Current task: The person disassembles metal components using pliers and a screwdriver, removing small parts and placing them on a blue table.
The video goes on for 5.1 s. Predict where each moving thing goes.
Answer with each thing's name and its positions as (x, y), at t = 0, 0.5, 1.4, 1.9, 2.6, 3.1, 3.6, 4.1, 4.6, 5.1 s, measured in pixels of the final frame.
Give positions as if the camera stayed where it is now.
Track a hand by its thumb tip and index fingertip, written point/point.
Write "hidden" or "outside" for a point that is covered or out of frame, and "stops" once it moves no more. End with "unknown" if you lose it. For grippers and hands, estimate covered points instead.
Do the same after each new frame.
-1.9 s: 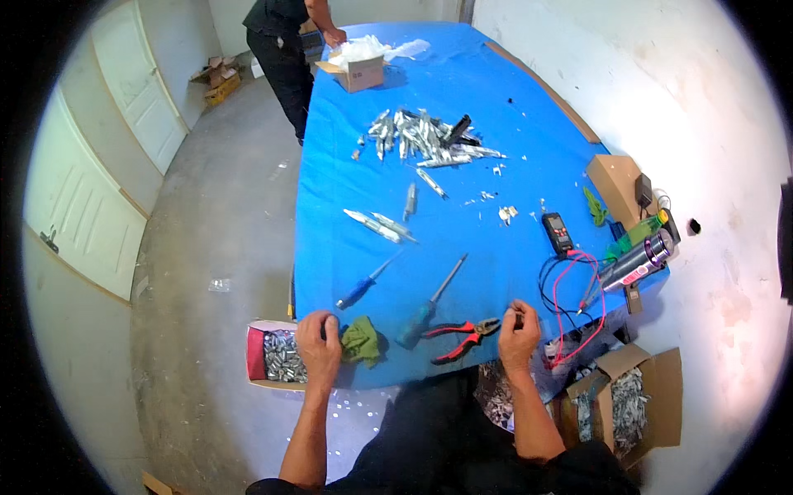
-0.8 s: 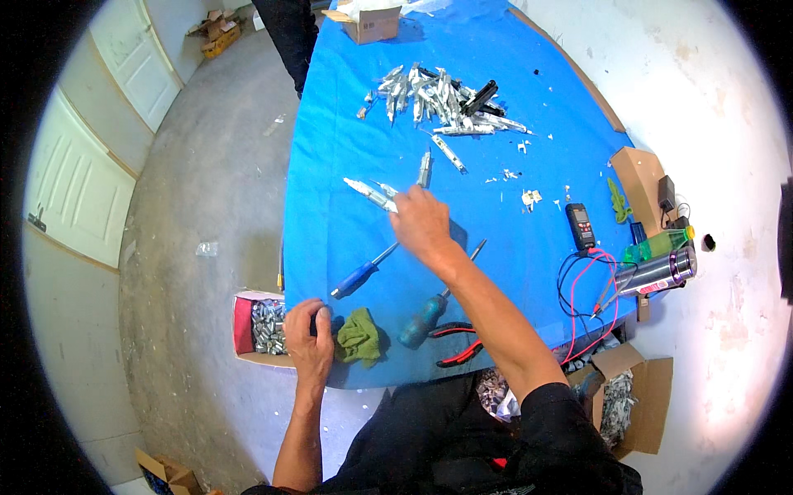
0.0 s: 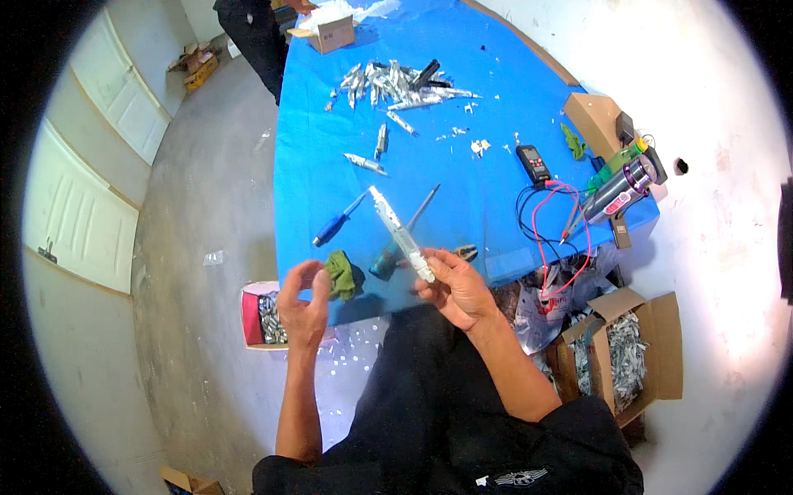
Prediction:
white cylindrical motor assembly with metal tip: (403, 235) (437, 308) (476, 347) (483, 347) (488, 342) (503, 345) (497, 338) stops
left hand: (324, 275)/(318, 266) (418, 318)/(411, 305) (435, 350)/(433, 342) (439, 346)/(437, 342) (441, 340)/(443, 345) (455, 365)/(445, 344) (446, 362)/(445, 350) (443, 359)/(445, 348) (447, 359)/(441, 349) (441, 357)/(440, 353)
right hand: (431, 258)/(418, 252) (428, 325)/(416, 316) (449, 329)/(436, 318) (446, 336)/(444, 320) (452, 329)/(448, 321) (463, 318)/(466, 310) (459, 323)/(467, 318) (457, 322)/(465, 319) (462, 318)/(471, 314) (461, 319)/(472, 317)

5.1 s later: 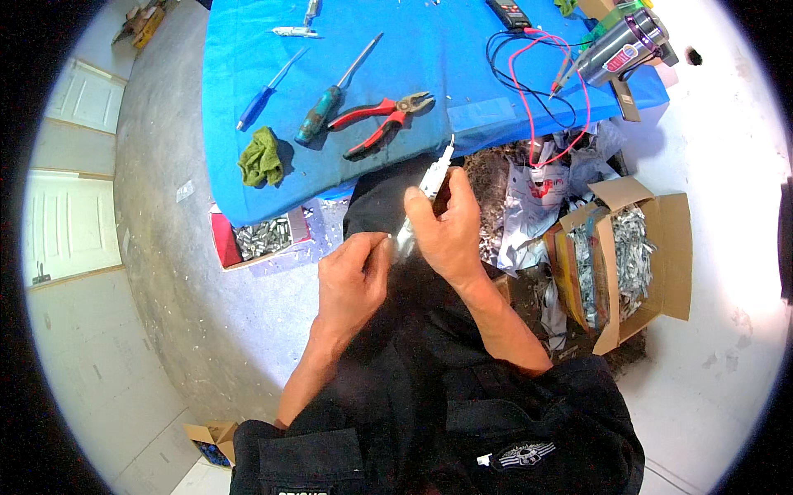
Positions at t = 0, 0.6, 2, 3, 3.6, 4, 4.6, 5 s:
white cylindrical motor assembly with metal tip: (424, 198) (406, 214) (407, 212) (399, 228) (409, 220) (388, 237) (381, 233) (385, 246)
thin white slotted plastic strip: hidden hidden hidden (328, 227) (368, 257) hidden hidden hidden
left hand: (386, 245)/(384, 241) (363, 231)/(371, 224) (378, 244)/(376, 234) (288, 229)/(294, 227) (334, 300)/(333, 253) (388, 252)/(381, 238) (365, 240)/(363, 244) (362, 243)/(360, 253)
right hand: (408, 191)/(425, 189) (411, 205)/(400, 200) (396, 227)/(390, 205) (408, 249)/(415, 234) (410, 247)/(421, 237) (395, 265)/(408, 249) (393, 246)/(389, 268) (404, 242)/(393, 281)

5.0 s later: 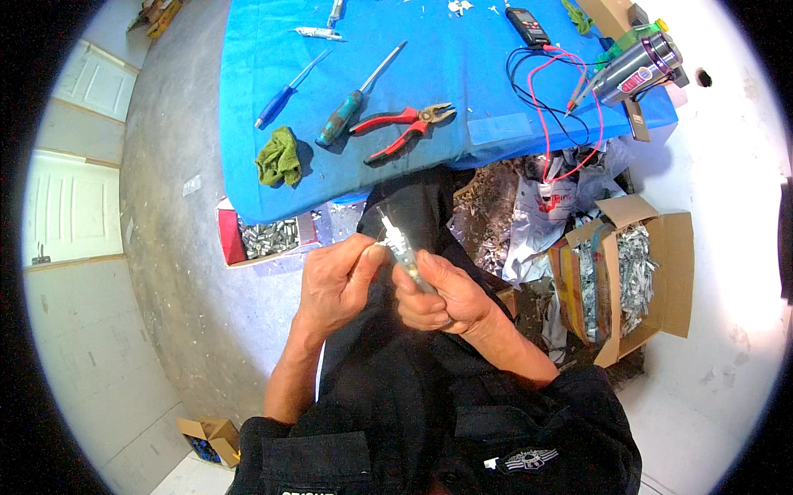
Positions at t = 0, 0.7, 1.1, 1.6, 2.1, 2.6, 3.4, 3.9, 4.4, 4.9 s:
white cylindrical motor assembly with metal tip: (403, 252) (398, 237) (398, 239) (407, 229) (462, 213) (492, 214) (535, 215) (478, 196) (447, 208) (441, 225)
red and black pliers: (406, 126) (406, 126) (406, 126) (406, 126) (406, 126) (414, 124) (413, 155) (388, 237) (387, 231) (381, 230)
thin white slotted plastic strip: hidden hidden hidden (392, 266) (434, 230) (466, 217) (515, 201) (454, 214) (427, 232) hidden
left hand: (380, 248)/(376, 258) (377, 253)/(366, 270) (373, 253)/(368, 265) (382, 254)/(371, 229) (312, 165)/(298, 152) (403, 157)/(388, 146) (401, 172)/(412, 174) (403, 273)/(401, 238) (396, 273)/(385, 236) (375, 274)/(368, 241)
right hand: (421, 250)/(408, 288) (398, 254)/(413, 242) (397, 260)/(410, 253) (412, 250)/(410, 261) (459, 219)/(447, 229) (494, 208)/(481, 215) (549, 198)/(531, 204) (476, 211)/(468, 216) (442, 226)/(440, 211) (435, 237)/(425, 219)

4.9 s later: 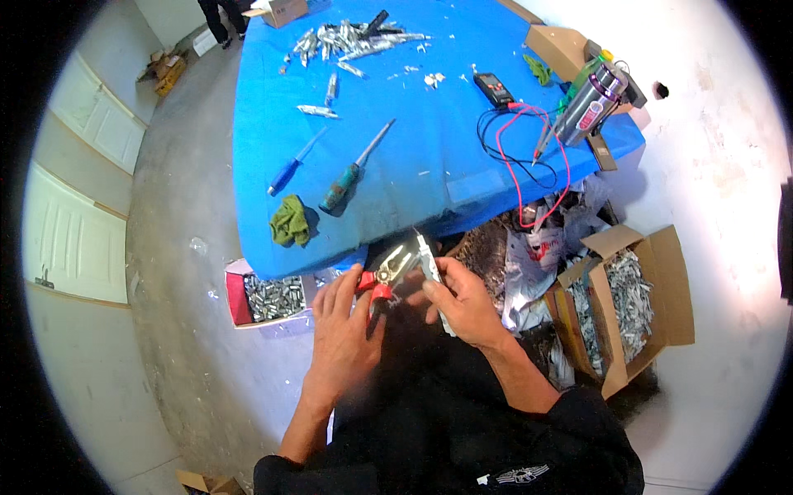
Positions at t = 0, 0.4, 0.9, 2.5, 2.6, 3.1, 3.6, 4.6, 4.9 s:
white cylindrical motor assembly with metal tip: (432, 272) (431, 268) (434, 272) (462, 270) (454, 272) (562, 229) (618, 301) (504, 246) (487, 248)
red and black pliers: (382, 278) (390, 280) (389, 288) (385, 314) (381, 302) (389, 301) (379, 293) (390, 266) (354, 224)
thin white slotted plastic strip: hidden hidden hidden (412, 318) (409, 305) (527, 258) hidden hidden hidden
left hand: (378, 319)/(371, 290) (372, 316)/(369, 285) (357, 312)/(358, 291) (388, 338)/(391, 320) (383, 325)/(385, 305) (390, 331)/(385, 302) (384, 312)/(380, 293) (391, 291)/(378, 262) (360, 247)/(339, 217)
right hand: (428, 283)/(419, 269) (429, 287)/(423, 275) (441, 292)/(431, 284) (463, 272)/(445, 274) (448, 286)/(440, 280) (548, 232)/(547, 231) (633, 303)/(630, 293) (523, 239)/(511, 224) (504, 242)/(497, 227)

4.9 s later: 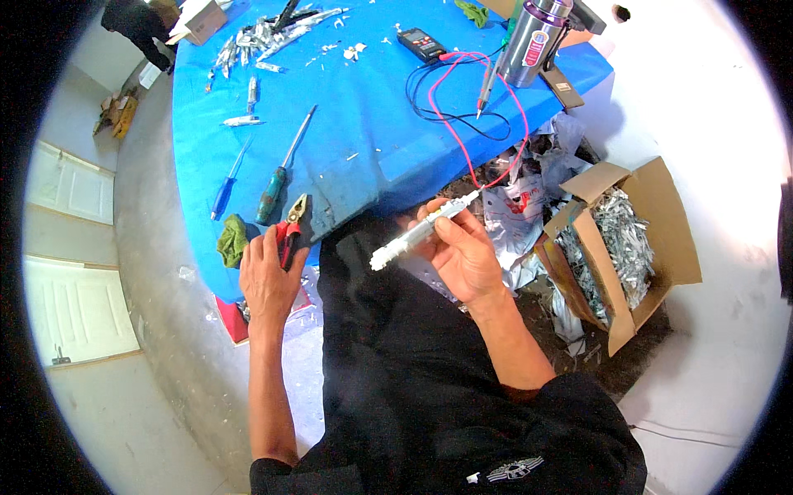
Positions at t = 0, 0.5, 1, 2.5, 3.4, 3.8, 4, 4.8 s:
white cylindrical motor assembly with metal tip: (425, 230) (403, 244) (395, 255) (348, 305) (398, 261) (373, 257) (366, 261) (384, 250)
small white plastic end piece: hidden hidden hidden hidden (283, 318) (222, 276) (235, 234) hidden
left hand: (303, 252)/(275, 227) (310, 269)/(276, 241) (361, 294)/(356, 280) (348, 314)/(320, 307) (283, 319)/(286, 317) (222, 284)/(222, 272) (235, 247)/(240, 234) (341, 306)/(327, 275)
right hand: (444, 219)/(433, 204) (420, 236)/(410, 218) (410, 251)/(397, 230) (365, 313)/(364, 289) (400, 276)/(401, 255) (376, 278)/(369, 274) (366, 281)/(362, 276) (393, 243)/(383, 232)

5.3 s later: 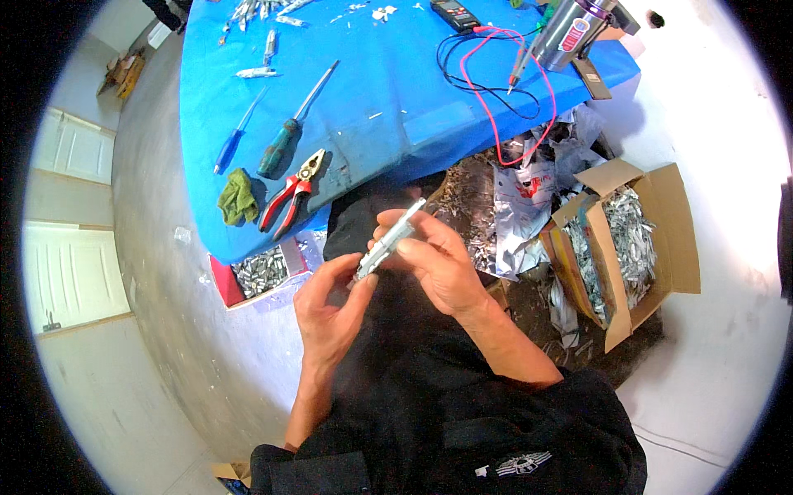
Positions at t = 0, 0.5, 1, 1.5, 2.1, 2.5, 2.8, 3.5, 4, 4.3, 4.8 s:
white cylindrical motor assembly with metal tip: (389, 239) (378, 247) (372, 250) (397, 184) (387, 174) (380, 184) (377, 179) (384, 186) (380, 175) (379, 173) (373, 180)
red and black pliers: (294, 192) (294, 192) (294, 192) (298, 186) (286, 173) (270, 150) (265, 161) stops
left hand: (368, 278)/(356, 259) (356, 278)/(344, 266) (348, 274)/(336, 262) (284, 211)/(268, 194) (291, 189)/(273, 175) (276, 166)/(260, 157) (256, 179)/(240, 169) (249, 208)/(235, 197) stops
right hand: (400, 240)/(383, 216) (392, 250)/(376, 222) (392, 245)/(378, 222) (426, 206)/(425, 189) (408, 192)/(411, 181) (390, 204)/(397, 194) (385, 197)/(395, 192) (384, 195)/(384, 203) stops

